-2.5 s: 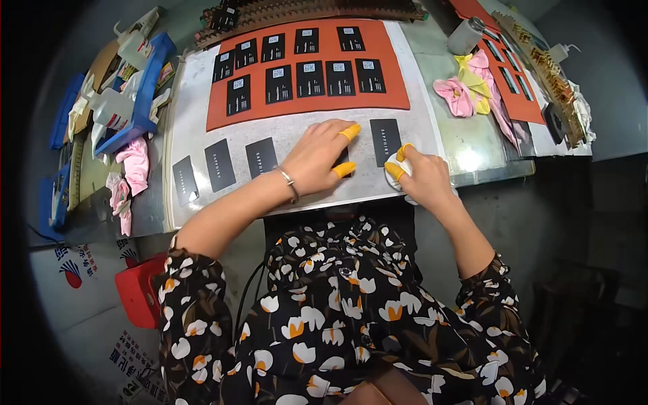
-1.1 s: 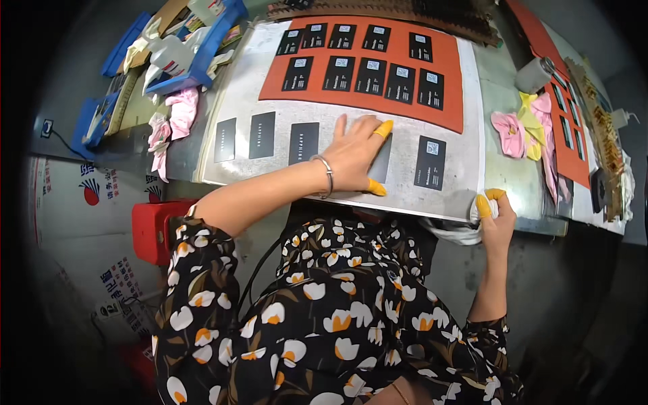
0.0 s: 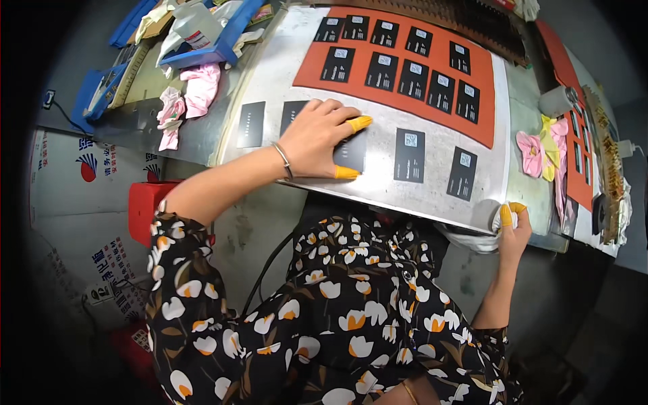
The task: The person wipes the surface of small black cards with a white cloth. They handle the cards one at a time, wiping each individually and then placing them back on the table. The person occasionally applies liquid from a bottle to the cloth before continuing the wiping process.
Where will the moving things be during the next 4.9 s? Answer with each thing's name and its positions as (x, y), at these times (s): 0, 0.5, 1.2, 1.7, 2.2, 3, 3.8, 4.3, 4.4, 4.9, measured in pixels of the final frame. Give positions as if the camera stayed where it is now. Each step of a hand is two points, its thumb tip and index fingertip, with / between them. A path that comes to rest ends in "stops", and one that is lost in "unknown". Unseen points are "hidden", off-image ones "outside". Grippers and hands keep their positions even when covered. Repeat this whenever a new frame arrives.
white wiping cloth: (480, 235) (484, 235) (481, 239) (281, 174) (349, 209) (448, 233) (479, 213) (461, 219) (456, 223) (439, 213)
black card 4: (293, 117) (299, 129) (320, 127) stops
black card 5: (251, 125) (251, 125) (251, 125) (251, 125) (255, 130) (254, 130) (265, 116) stops
left hand: (352, 169)/(369, 117) (300, 158)/(302, 92) (289, 156)/(282, 91) (255, 152)/(258, 99) (252, 153)/(267, 101) (249, 151)/(264, 113) (413, 232)/(438, 202) (421, 238)/(439, 206) (421, 238)/(441, 208) (381, 219)/(397, 189)
right hand: (506, 208)/(509, 209) (509, 207)/(510, 210) (503, 210)/(505, 211) (266, 150)/(273, 138) (343, 197)/(358, 186) (470, 206)/(475, 205) (467, 160)/(479, 158) (452, 164)/(466, 165) (450, 176)/(465, 178) (420, 155)/(435, 146)

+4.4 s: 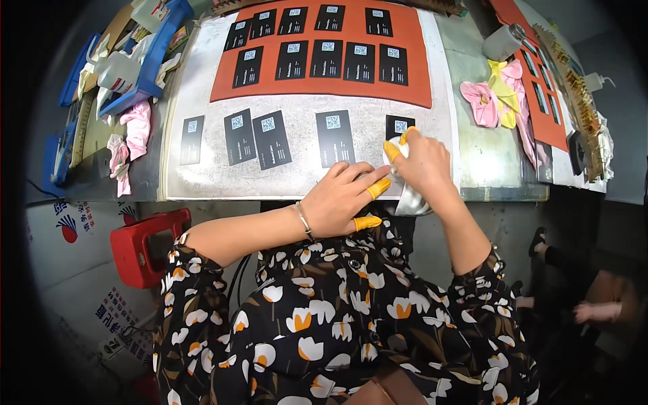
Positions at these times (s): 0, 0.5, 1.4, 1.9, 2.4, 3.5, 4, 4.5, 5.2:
white wiping cloth: (409, 194) (384, 189) (323, 170) (319, 209) (289, 184) (257, 184) (243, 185) (210, 212) (393, 210)
black card 5: (191, 140) (191, 140) (191, 140) (191, 140) (191, 140) (191, 140) (191, 140) (191, 140) (175, 124)
left hand: (372, 219)/(384, 184) (323, 210)/(329, 176) (280, 204)/(277, 168) (251, 204)/(245, 173) (252, 205)/(244, 174) (199, 191)/(187, 171) (197, 190)/(187, 169) (194, 169)/(178, 117) (189, 145)/(176, 85)
right hand: (390, 147)/(409, 145) (347, 133)/(363, 120) (268, 112)/(282, 98) (282, 173)/(294, 159) (246, 124)/(258, 116) (210, 145)/(224, 130) (198, 141)/(210, 130) (208, 203)/(216, 190) (423, 172)/(427, 172)

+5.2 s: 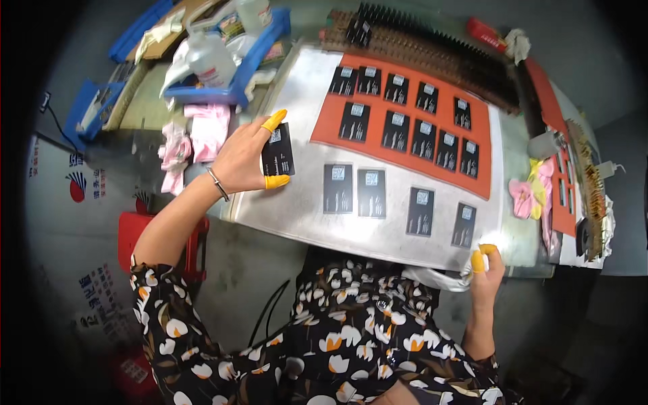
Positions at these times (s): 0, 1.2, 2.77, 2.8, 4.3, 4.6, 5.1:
white wiping cloth: (446, 277) (496, 277) (493, 276) (493, 274) (486, 271) (485, 272) (485, 277)
black card 4: (337, 188) (337, 188) (337, 188) (337, 188) (340, 192) (347, 185) (416, 43)
left hand: (282, 175)/(288, 110) (418, 65)/(422, 28) (414, 58)/(421, 33) (415, 59)/(419, 33) (335, 213)/(345, 158) (342, 205)/(358, 147) (409, 58)/(423, 22)
right hand: (476, 252)/(477, 252) (518, 258)/(515, 254) (517, 254)/(513, 253) (517, 252)/(513, 252) (525, 242)/(520, 240) (524, 245)/(518, 243) (517, 252)/(513, 252)

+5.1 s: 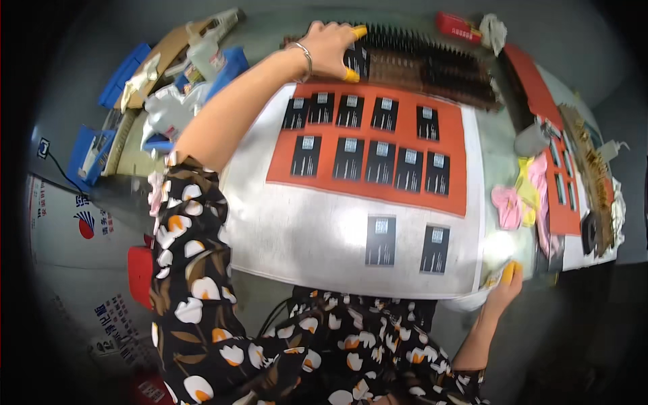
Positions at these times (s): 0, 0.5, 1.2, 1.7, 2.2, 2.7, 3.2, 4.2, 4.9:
black card 1: (434, 249) (434, 249) (434, 249) (434, 249) (434, 249) (434, 249) (434, 249) (434, 254) (380, 64)
black card 2: (381, 241) (381, 241) (381, 241) (384, 247) (389, 246) (390, 248) (371, 64) (378, 66) hidden
left hand: (353, 77)/(363, 33) (363, 79)/(375, 46) (372, 257)/(389, 189) (372, 273)/(380, 211) (380, 272)/(389, 219) (379, 272)/(388, 219) (370, 87)/(378, 41) (424, 278)/(438, 223) (380, 77)/(382, 48)

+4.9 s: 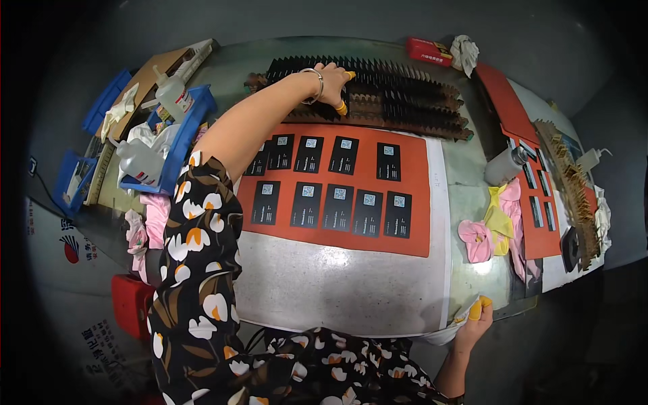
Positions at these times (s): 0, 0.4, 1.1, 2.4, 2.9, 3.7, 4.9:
white wiping cloth: (450, 328) (450, 325) (417, 313) (194, 160) (202, 159) (451, 325) (431, 285)
clear plastic squeeze bottle: (141, 162) (141, 162) (141, 162) (151, 153) (148, 149) (141, 162) (141, 162)
left hand: (339, 113)/(343, 81) (338, 112)/(343, 80) (295, 130)/(295, 87) (164, 163)/(152, 158) (162, 159)/(151, 155) (395, 222)/(386, 178) (383, 190)/(386, 199)
right hand: (475, 302)/(473, 299) (476, 298)/(473, 297) (444, 246)/(428, 238) (139, 115)/(137, 117) (141, 122)/(141, 118) (466, 257)/(455, 255) (431, 202)/(419, 202)

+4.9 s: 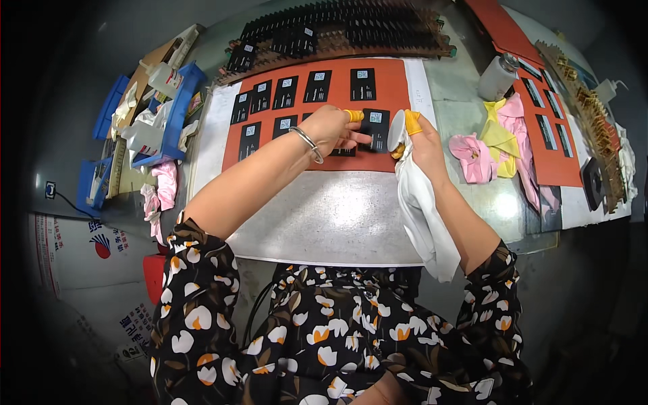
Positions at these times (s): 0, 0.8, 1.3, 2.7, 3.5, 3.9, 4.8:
white wiping cloth: (422, 208) (400, 254) (427, 236) (379, 234) (355, 228) (297, 266) (328, 230)
black card 6: (375, 131) (383, 154) (375, 203) stops
black card 7: (344, 148) (344, 148) (337, 135) (306, 213) (286, 213) stops
black card 8: (310, 131) (310, 131) (310, 131) (310, 131) (312, 134) (287, 156) (237, 205)
left hand: (357, 111)/(365, 121) (376, 148)/(370, 162) (349, 146)/(342, 143) (325, 170)/(312, 170) (305, 133)/(302, 149) (246, 197)/(240, 199) (266, 133)/(265, 147)
right hand: (407, 115)/(396, 117) (389, 205)/(398, 193) (435, 161)/(423, 161) (376, 144)/(368, 145) (337, 154)/(341, 154) (275, 197)/(275, 196) (306, 143)/(309, 141)

